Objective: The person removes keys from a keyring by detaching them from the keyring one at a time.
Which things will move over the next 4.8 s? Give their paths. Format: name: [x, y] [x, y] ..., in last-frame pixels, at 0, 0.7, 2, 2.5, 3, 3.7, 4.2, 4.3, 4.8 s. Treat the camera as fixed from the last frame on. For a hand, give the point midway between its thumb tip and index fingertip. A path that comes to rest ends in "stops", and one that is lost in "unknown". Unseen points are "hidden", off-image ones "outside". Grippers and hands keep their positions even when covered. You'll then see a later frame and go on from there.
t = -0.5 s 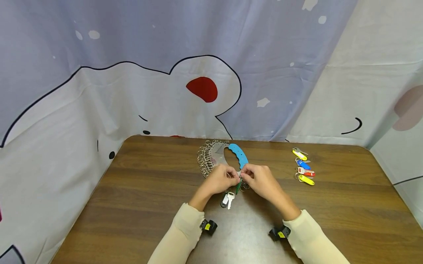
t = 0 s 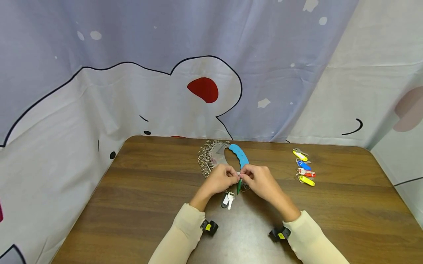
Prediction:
key with green tag: [239, 185] [239, 184] [241, 179] [251, 171] [274, 167] [304, 177] [323, 185] [320, 186] [305, 190]
left hand: [235, 178] [236, 178] [235, 175] [232, 170] [224, 168] [218, 174] [218, 181] [219, 182] [219, 184]
right hand: [237, 175] [238, 173] [240, 171] [250, 163] [275, 159] [303, 169] [318, 179] [315, 179] [297, 183]

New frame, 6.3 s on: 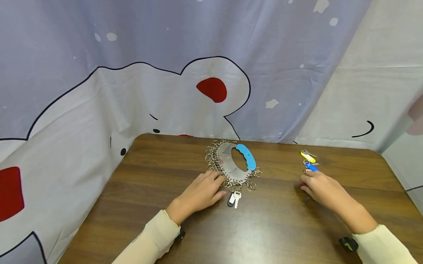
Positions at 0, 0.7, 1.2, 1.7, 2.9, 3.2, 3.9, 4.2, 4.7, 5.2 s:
key with black tag: [234, 199] [234, 199] [233, 200] [234, 202] [236, 205] [240, 206] [242, 200] [241, 195] stops
left hand: [224, 184] [226, 187] [228, 187] [230, 189] [229, 187] [233, 187] [235, 190] [235, 188] stops
right hand: [298, 186] [251, 183] [236, 189] [239, 188] [239, 194] [242, 193] [238, 187] [237, 184] stops

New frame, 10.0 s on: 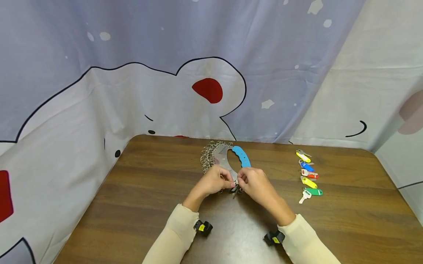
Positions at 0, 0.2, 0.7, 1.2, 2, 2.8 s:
key with black tag: [235, 188] [237, 187] [251, 172] [261, 167] [303, 185] [322, 206]
left hand: [231, 183] [230, 183] [226, 189] [229, 191] [219, 180] [212, 183]
right hand: [237, 177] [239, 176] [253, 162] [264, 158] [301, 177] [313, 194]

